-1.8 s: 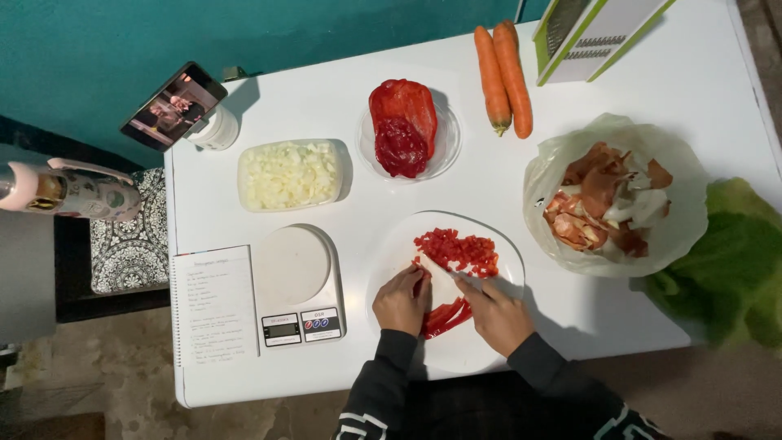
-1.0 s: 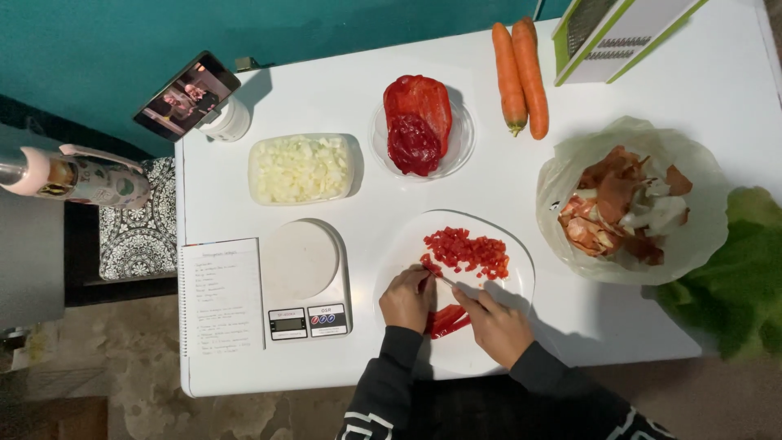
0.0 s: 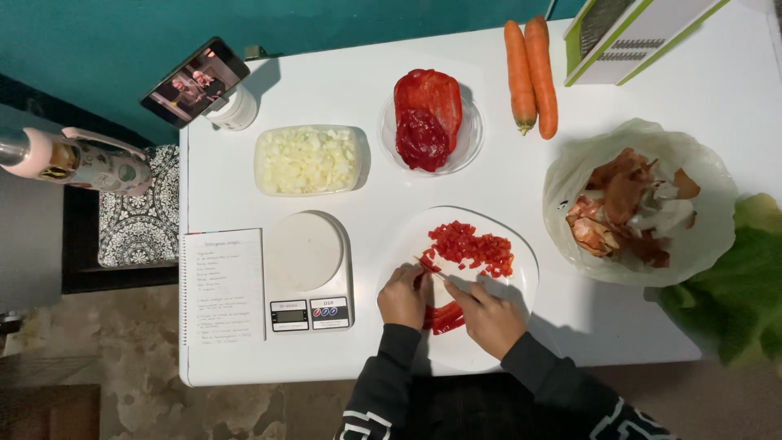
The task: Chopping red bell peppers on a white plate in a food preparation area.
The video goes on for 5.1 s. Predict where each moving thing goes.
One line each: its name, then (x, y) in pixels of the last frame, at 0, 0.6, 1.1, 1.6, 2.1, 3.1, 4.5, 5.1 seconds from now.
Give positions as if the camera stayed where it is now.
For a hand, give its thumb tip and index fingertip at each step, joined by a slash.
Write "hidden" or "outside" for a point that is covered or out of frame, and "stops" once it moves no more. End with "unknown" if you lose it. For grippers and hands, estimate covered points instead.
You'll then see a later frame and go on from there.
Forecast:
blue-handled knife: (455, 284) (462, 284) (463, 295) (454, 293) (470, 276) (505, 304) (486, 323) (494, 331)
bunch of red pepper strips: (445, 318) (445, 318) (445, 318) (445, 318) (445, 318) (434, 294) (427, 296) (426, 298)
left hand: (426, 274)/(420, 269) (430, 278)/(417, 269) (421, 275)/(417, 272) (418, 280)/(417, 275) (426, 254)/(424, 250) (444, 310)/(446, 284) (454, 304)/(450, 299) (452, 307)/(447, 303)
right hand: (472, 310)/(451, 281) (482, 314)/(465, 285) (480, 316)/(461, 292) (472, 319)/(450, 291) (488, 295)/(470, 270) (516, 323)/(508, 298) (493, 348)/(486, 321) (510, 350)/(495, 331)

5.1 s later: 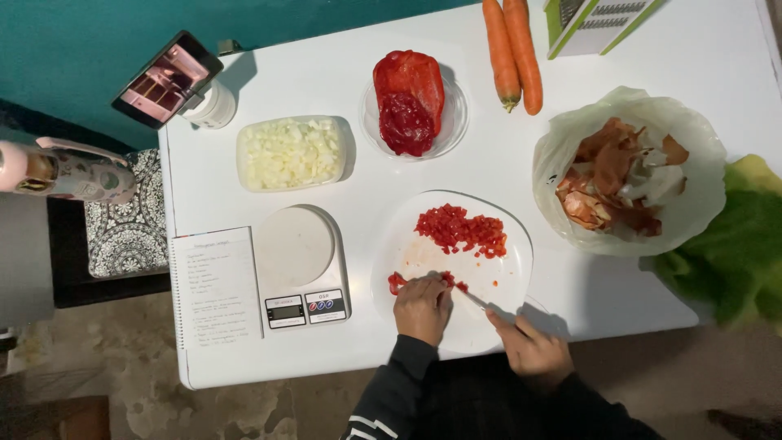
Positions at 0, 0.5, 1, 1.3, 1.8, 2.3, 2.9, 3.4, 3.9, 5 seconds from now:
blue-handled knife: (491, 310) (483, 298) (464, 289) (485, 304) (483, 296) (462, 283) (474, 287) (455, 283) (475, 277) (466, 265)
left hand: (448, 290)/(443, 286) (445, 289)/(439, 285) (444, 289)/(439, 286) (444, 288)/(437, 285) (447, 280)/(439, 275) (446, 282)/(441, 280) (445, 286)/(434, 278) (442, 285)/(434, 281) (442, 292)/(431, 282) (435, 275)/(430, 272)
right hand: (508, 329)/(492, 311) (495, 322)/(483, 298) (474, 313)/(462, 291) (503, 325)/(488, 303) (489, 315)/(479, 286) (481, 303)/(464, 279) (486, 313)/(473, 285) (471, 304)/(457, 279) (483, 298)/(472, 271) (486, 281)/(464, 258)

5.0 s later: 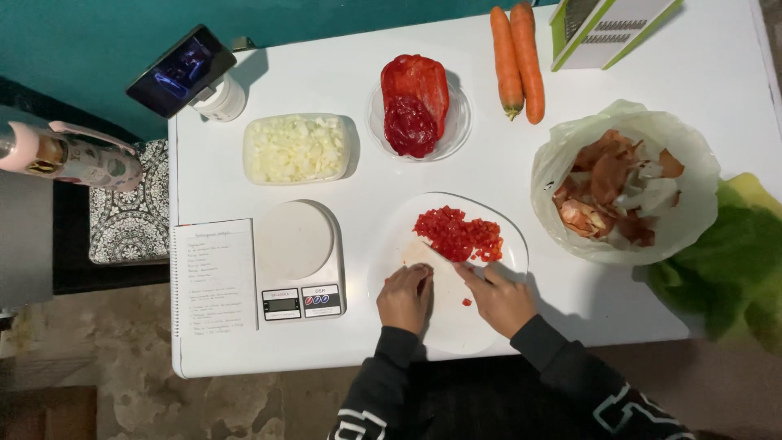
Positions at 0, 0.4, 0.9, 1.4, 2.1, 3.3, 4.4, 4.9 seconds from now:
blue-handled knife: (461, 268) (456, 280) (441, 267) (459, 271) (444, 271) (443, 274) (454, 282) (460, 287)
right hand: (479, 285)/(459, 261) (467, 304)/(455, 278) (450, 287)/(438, 263) (472, 293)/(459, 268) (454, 291)/(441, 266) (462, 296)/(443, 271) (471, 305)/(451, 280) (475, 307)/(457, 281)

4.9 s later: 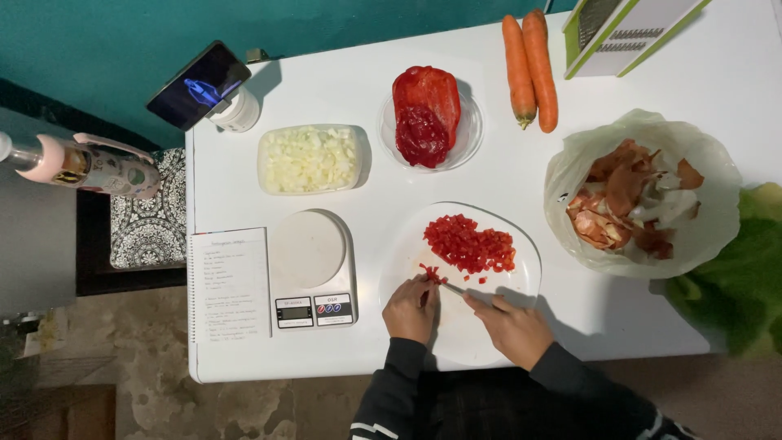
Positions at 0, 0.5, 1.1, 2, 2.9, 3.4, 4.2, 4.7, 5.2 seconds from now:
blue-handled knife: (469, 297) (466, 275) (446, 288) (457, 284) (445, 281) (457, 277) (448, 286) (453, 289) (446, 288)
left hand: (433, 285)/(430, 284) (431, 290)/(421, 280) (428, 286)/(426, 281) (432, 279)/(428, 273) (433, 278)/(423, 269) (432, 277)/(420, 263) (424, 278)/(418, 271) stops
right hand: (484, 317)/(465, 291) (480, 297)/(467, 272) (462, 310)/(446, 284) (478, 309)/(455, 280) (468, 303)/(445, 277) (470, 297)/(458, 274) (466, 306)/(446, 281) (464, 310)/(453, 287) (467, 311)/(447, 284)

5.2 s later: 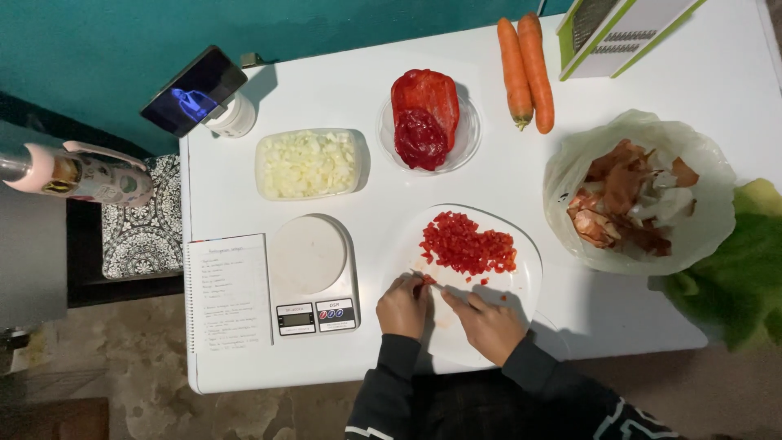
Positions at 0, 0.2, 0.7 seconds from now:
blue-handled knife: (447, 293) (461, 296) (511, 327)
left hand: (425, 286)/(419, 283) (423, 282)/(418, 279) (416, 282)/(418, 260)
right hand: (468, 316)/(447, 290) (482, 318)/(460, 292) (535, 343)/(514, 329)

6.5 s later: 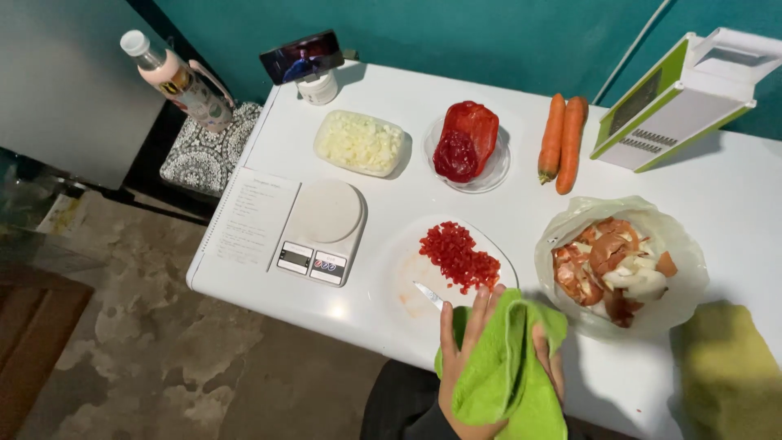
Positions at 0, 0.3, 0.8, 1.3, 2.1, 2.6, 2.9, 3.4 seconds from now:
bright green cloth: (508, 364) (512, 363) (542, 325) (492, 339) (498, 340) (537, 341) (662, 405) (673, 370)
left hand: (526, 358)/(518, 308) (527, 362)/(521, 305) (507, 361)/(503, 306) (516, 389)/(516, 341) (521, 399)/(520, 348) (515, 406)/(529, 357) (425, 370)/(414, 331) (381, 337)/(379, 333)
right hand: (545, 391)/(512, 357) (540, 317)/(506, 292) (526, 297)/(503, 287) (518, 303)/(499, 296) (523, 308)/(506, 288) (556, 317)/(543, 305) (616, 337)/(622, 330) (524, 335)/(528, 322)

